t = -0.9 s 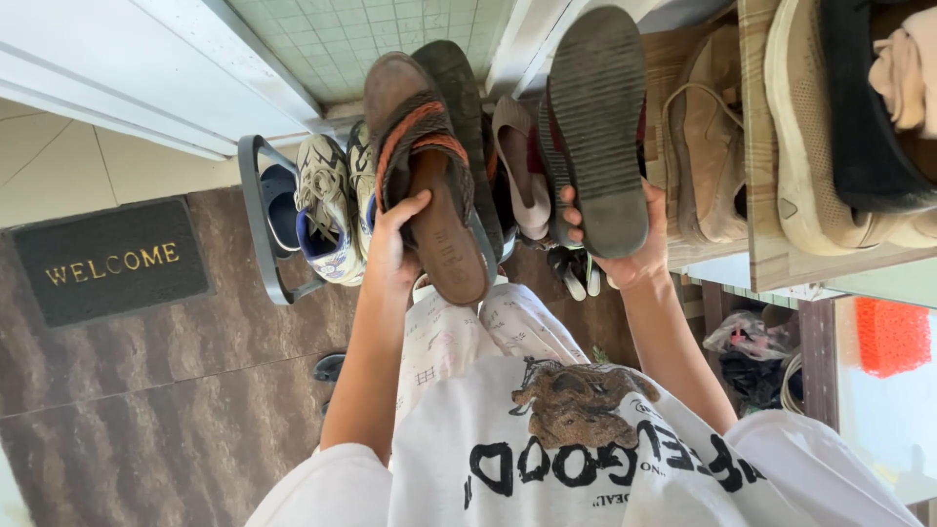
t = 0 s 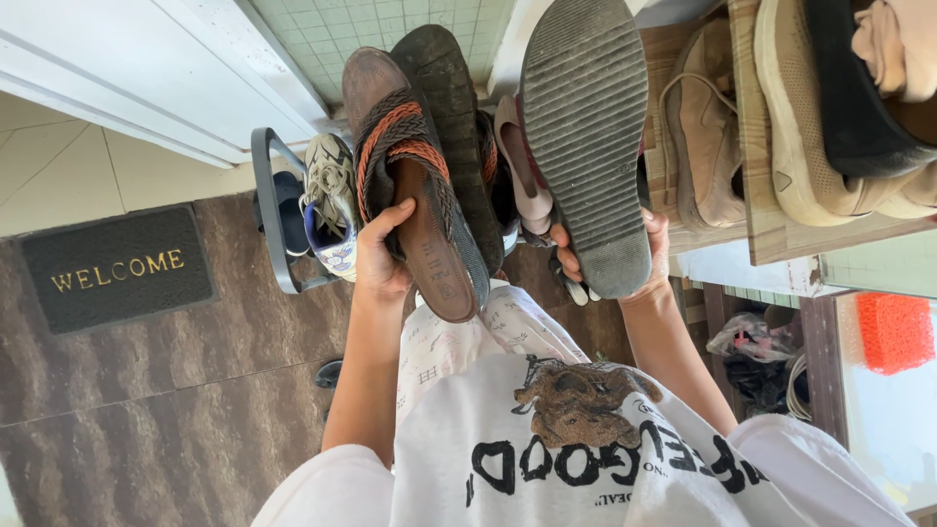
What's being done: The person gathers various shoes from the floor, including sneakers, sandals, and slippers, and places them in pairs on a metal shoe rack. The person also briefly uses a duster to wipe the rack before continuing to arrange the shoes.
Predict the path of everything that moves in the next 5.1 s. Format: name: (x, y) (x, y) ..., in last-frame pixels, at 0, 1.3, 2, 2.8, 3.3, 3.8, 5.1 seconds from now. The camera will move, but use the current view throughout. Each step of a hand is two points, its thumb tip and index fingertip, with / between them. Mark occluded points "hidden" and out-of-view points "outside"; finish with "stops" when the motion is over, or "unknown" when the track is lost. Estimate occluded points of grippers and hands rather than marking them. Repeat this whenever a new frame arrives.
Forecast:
brown sandal with orange woven straps: (411, 184) (450, 170) (487, 163) (491, 181) (456, 183) (453, 185) hidden
brown sandal with orange woven straps: (458, 139) (493, 158) (517, 153) (547, 147) (563, 166) (501, 176) (554, 158)
maroon slide with gray ribbed sole: (589, 146) (533, 161) (533, 161) (533, 161) (533, 161) (533, 161) hidden
left hand: (409, 203)/(411, 194) (462, 193)/(412, 147) (479, 193)/(429, 132) (466, 204)/(438, 157) (479, 211)/(483, 190) (482, 225)/(486, 203) (563, 159)/(522, 144)
right hand: (662, 215)/(568, 209) (507, 209)/(498, 185) (534, 255)/(522, 199) (539, 249)/(560, 197) (621, 239)/(603, 200) (538, 261)/(534, 229) (571, 186)/(589, 194)

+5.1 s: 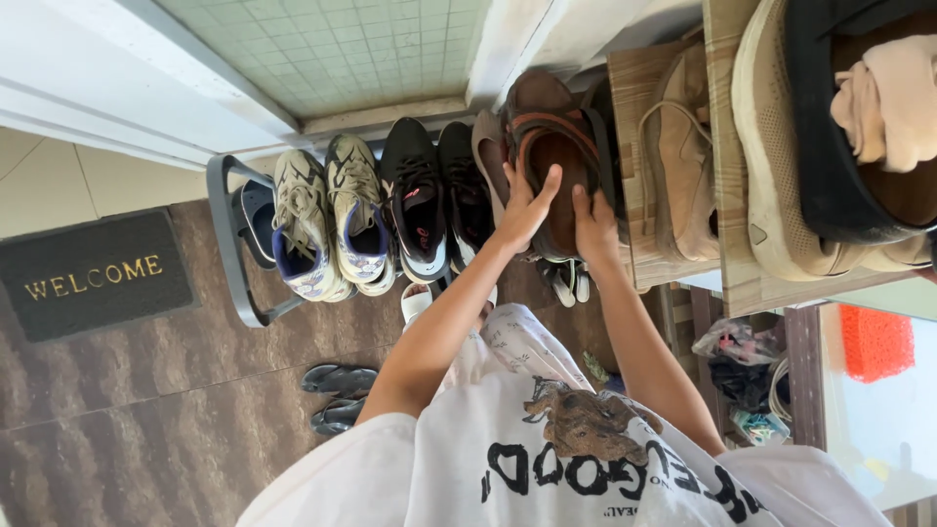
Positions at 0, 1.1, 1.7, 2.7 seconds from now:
brown sandal with orange woven straps: (553, 161) (699, 167) stops
left hand: (563, 162)/(519, 147) (709, 293)/(706, 269) (769, 371)/(769, 354) (491, 343)/(483, 322)
right hand: (571, 187)/(590, 193) (745, 368)/(754, 348) (847, 468)/(847, 454) (603, 353)/(592, 340)

